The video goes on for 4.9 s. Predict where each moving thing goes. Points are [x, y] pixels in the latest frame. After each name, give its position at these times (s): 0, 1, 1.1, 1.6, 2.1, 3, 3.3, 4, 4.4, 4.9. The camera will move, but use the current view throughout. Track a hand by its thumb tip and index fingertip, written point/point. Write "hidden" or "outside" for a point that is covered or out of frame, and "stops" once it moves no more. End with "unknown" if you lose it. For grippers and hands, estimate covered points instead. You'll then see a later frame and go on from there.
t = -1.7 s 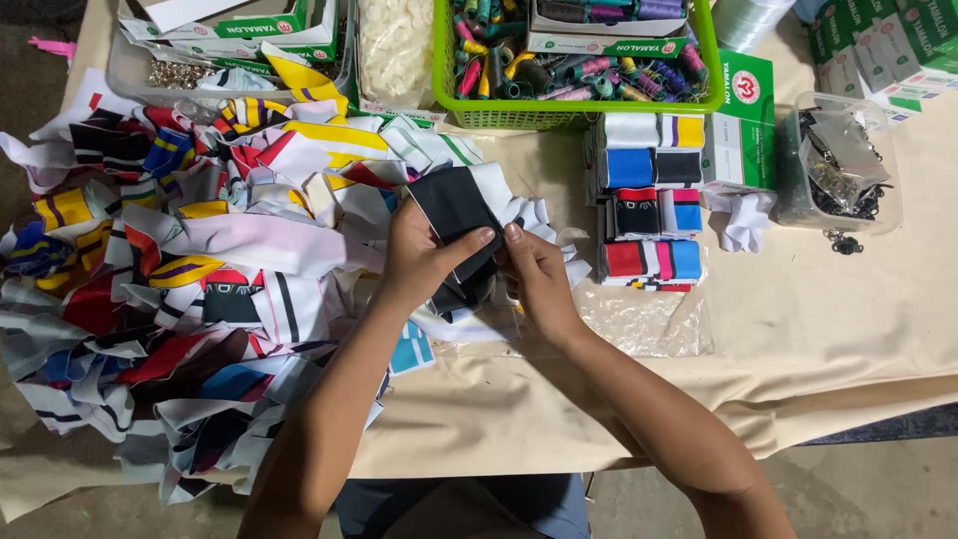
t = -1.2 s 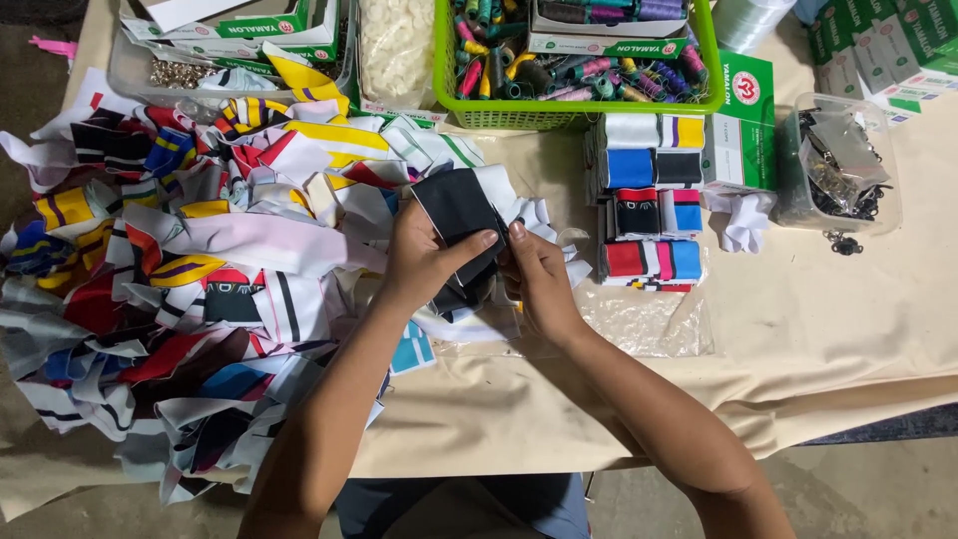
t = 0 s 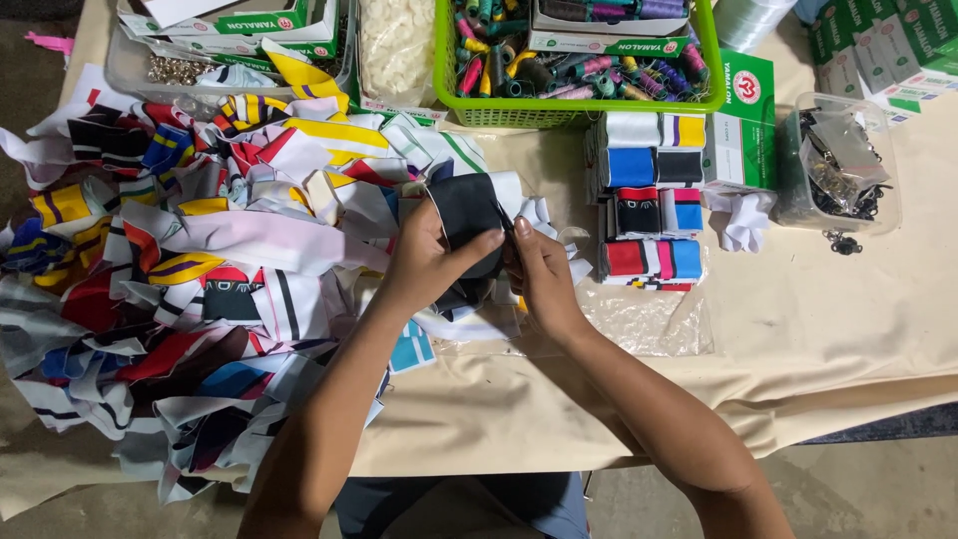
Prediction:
black and white fabric strip: [473, 223] [472, 221] [471, 221] [469, 217] [455, 206] [469, 215] [464, 210] [464, 233] [446, 219] [448, 218]
left hand: [507, 233]/[489, 200] [490, 217]/[479, 203] [489, 217]/[478, 205] [486, 208]/[475, 202] [471, 197]/[460, 188] [493, 217]/[477, 200] [482, 211]/[468, 194] [475, 197]/[471, 189] [455, 188]/[433, 164] [464, 197]/[434, 162]

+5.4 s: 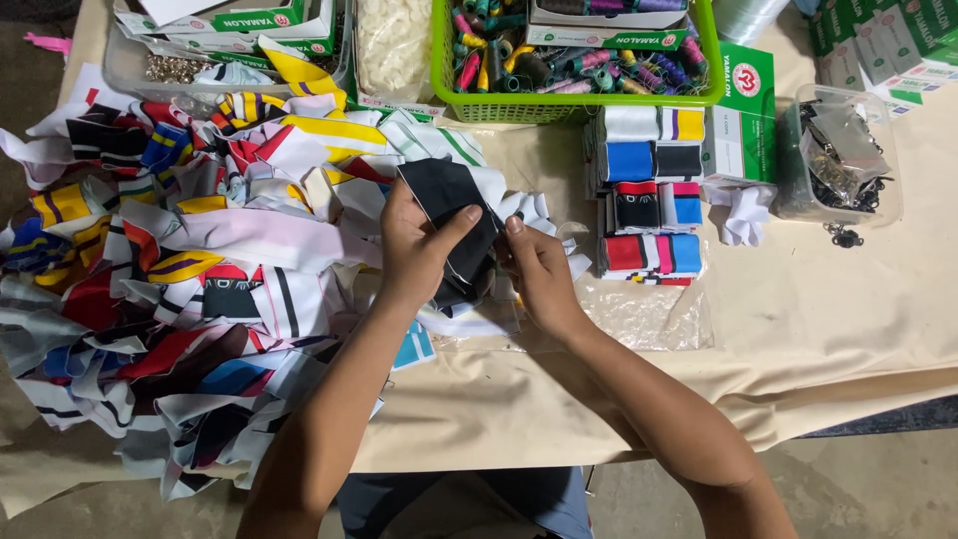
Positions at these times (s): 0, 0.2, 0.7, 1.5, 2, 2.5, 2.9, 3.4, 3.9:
black thread snips: [503, 229] [502, 231] [504, 230] [502, 228] [504, 227] [504, 228] [505, 227] [551, 213] [519, 227]
left hand: [476, 205]/[447, 169] [478, 204]/[448, 168] [482, 210]/[450, 173] [474, 207]/[443, 165] [475, 210]/[444, 163] [476, 212]/[448, 166] [480, 212]/[450, 170] [483, 207]/[464, 188] [449, 171]/[436, 170]
right hand: [513, 217]/[496, 265] [514, 218]/[499, 265] [514, 215]/[504, 264] [514, 214]/[504, 265] [514, 213]/[509, 263] [515, 213]/[506, 264] [515, 212]/[508, 266] [520, 210]/[518, 202] [495, 234]/[500, 246]

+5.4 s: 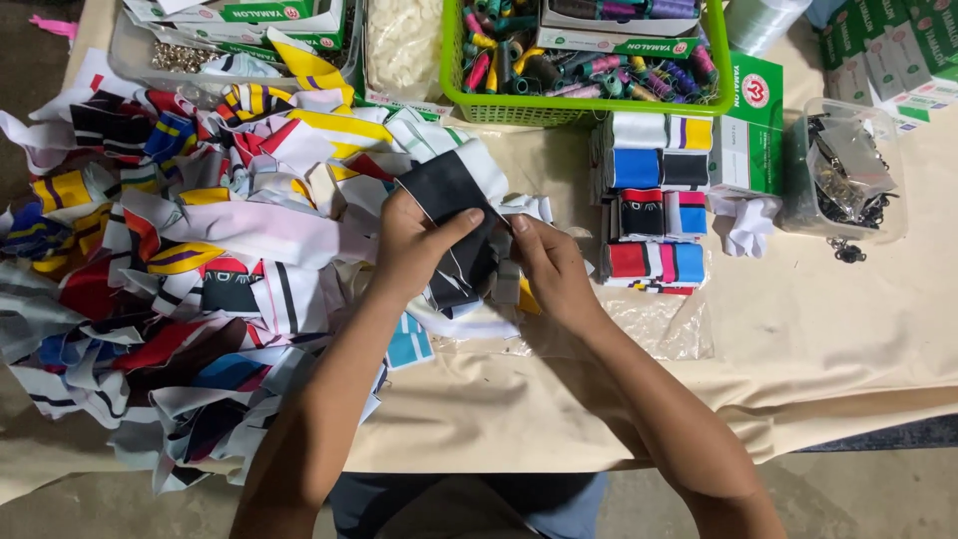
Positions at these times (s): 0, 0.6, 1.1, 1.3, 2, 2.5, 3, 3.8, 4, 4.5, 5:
black and white fabric strip: [457, 210] [471, 216] [460, 212] [462, 210] [468, 215] [468, 213] [468, 213] [472, 215] [473, 217] [473, 216] [486, 225]
left hand: [478, 209]/[464, 185] [492, 223]/[471, 196] [473, 203]/[458, 193] [479, 210]/[464, 200] [490, 212]/[475, 198] [489, 214]/[472, 198] [492, 214]/[473, 201] [493, 223]/[481, 201] [500, 225]/[486, 202] [499, 231]/[486, 205] [508, 246]/[503, 212]
right hand: [523, 218]/[496, 242] [517, 216]/[495, 245] [513, 216]/[490, 218] [512, 221]/[492, 223] [522, 220]/[496, 219] [517, 225]/[496, 227] [520, 221]/[497, 226] [521, 221]/[501, 231] [521, 221]/[501, 231] [521, 223]/[503, 240] [528, 220]/[507, 242]

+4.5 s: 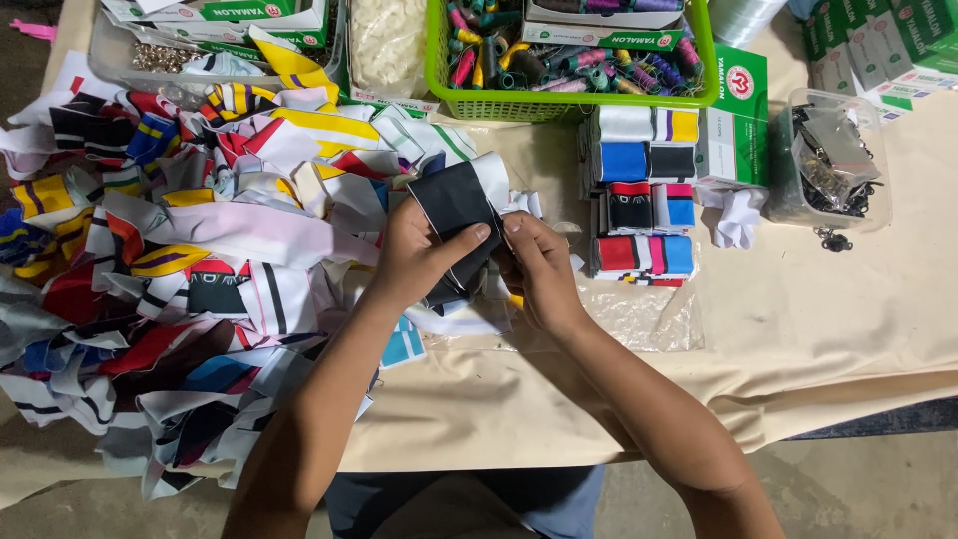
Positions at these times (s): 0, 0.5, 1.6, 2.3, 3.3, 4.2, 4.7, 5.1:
black and white fabric strip: [461, 214] [475, 223] [470, 215] [474, 218] [484, 225] [485, 228] stops
black thread snips: [501, 228] [510, 225] [507, 227] [510, 225] [517, 225] stops
left hand: [488, 229]/[474, 203] [497, 244]/[492, 210] [494, 237]/[479, 194] [495, 242]/[485, 201] [506, 247]/[498, 205] [504, 253]/[501, 208] stops
right hand: [511, 220]/[493, 238] [517, 218]/[497, 239] [512, 219]/[501, 249] [517, 217]/[508, 249] [525, 214]/[509, 245] [523, 211]/[507, 243] [525, 207]/[515, 244] [524, 206]/[514, 246]

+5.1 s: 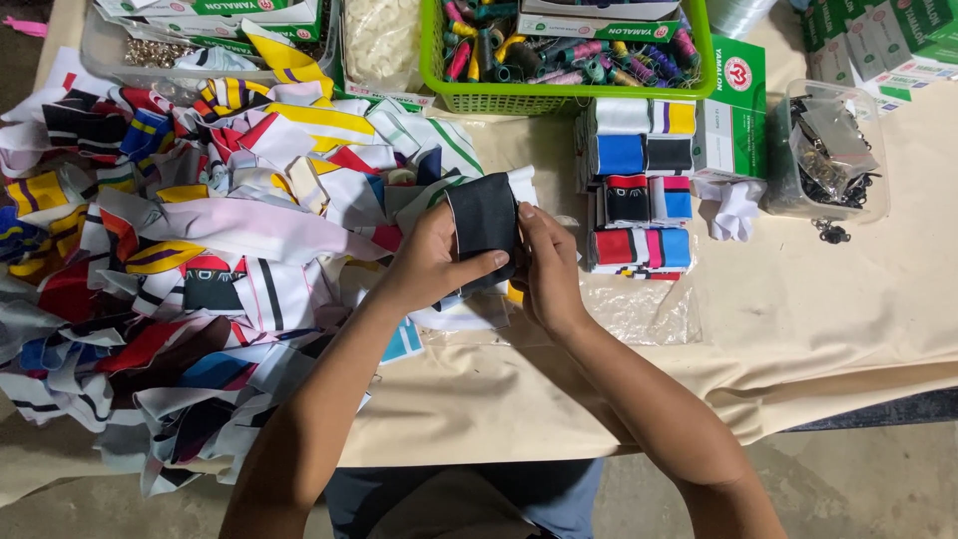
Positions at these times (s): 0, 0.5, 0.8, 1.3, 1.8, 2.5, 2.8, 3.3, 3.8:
black and white fabric strip: [488, 225] [493, 223] [494, 223] [472, 212] [463, 232] [457, 212] [474, 240] [468, 231] [434, 213]
black thread snips: [521, 217] [526, 217] [527, 217] [511, 215] [522, 213] [534, 189] [542, 217] [544, 193] [499, 217]
left hand: [505, 254]/[504, 206] [509, 265]/[509, 214] [508, 267]/[509, 215] [491, 252]/[479, 193] [454, 188]/[462, 198] [470, 211]/[460, 174] [490, 205]/[475, 213] [479, 194]/[478, 196] [452, 199]/[442, 164]
right hand: [522, 200]/[512, 241] [522, 196]/[512, 234] [526, 198]/[504, 225] [518, 202]/[505, 241] [480, 229]/[493, 241] [532, 187]/[526, 177] [501, 219]/[507, 214] [506, 214]/[510, 210] [510, 202]/[488, 246]

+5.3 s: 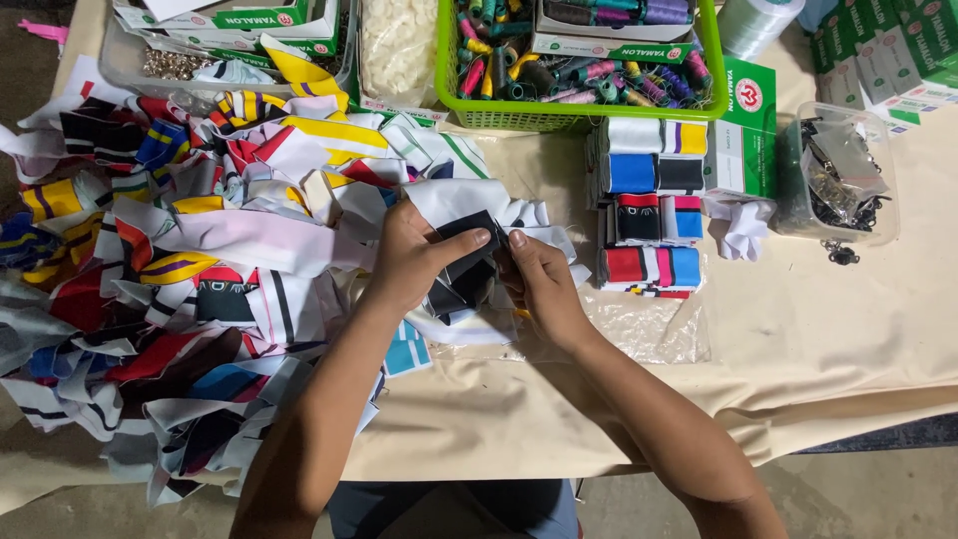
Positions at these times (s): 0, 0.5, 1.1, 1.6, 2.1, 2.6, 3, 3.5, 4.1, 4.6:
black and white fabric strip: [464, 232] [471, 236] [476, 241] [476, 241] [450, 230] [480, 241] [466, 248] [472, 257] [491, 254] [478, 256]
black thread snips: [506, 241] [508, 241] [512, 238] [511, 237] [551, 213] [561, 204] [559, 205] [531, 229] [556, 209] [545, 208]
left hand: [491, 234]/[476, 197] [499, 241]/[481, 203] [508, 250]/[490, 212] [508, 256]/[494, 215] [455, 180]/[444, 183] [505, 256]/[504, 228] [473, 202]/[483, 183] [464, 205]/[474, 174] [505, 271]/[506, 262] [499, 241]/[502, 238]
right hand: [516, 232]/[502, 275] [516, 229]/[504, 272] [520, 226]/[504, 271] [518, 225]/[503, 268] [525, 206]/[521, 212] [531, 222]/[526, 230] [527, 213]/[529, 209] [496, 255]/[501, 255] [514, 234]/[515, 230] [507, 221]/[509, 203]

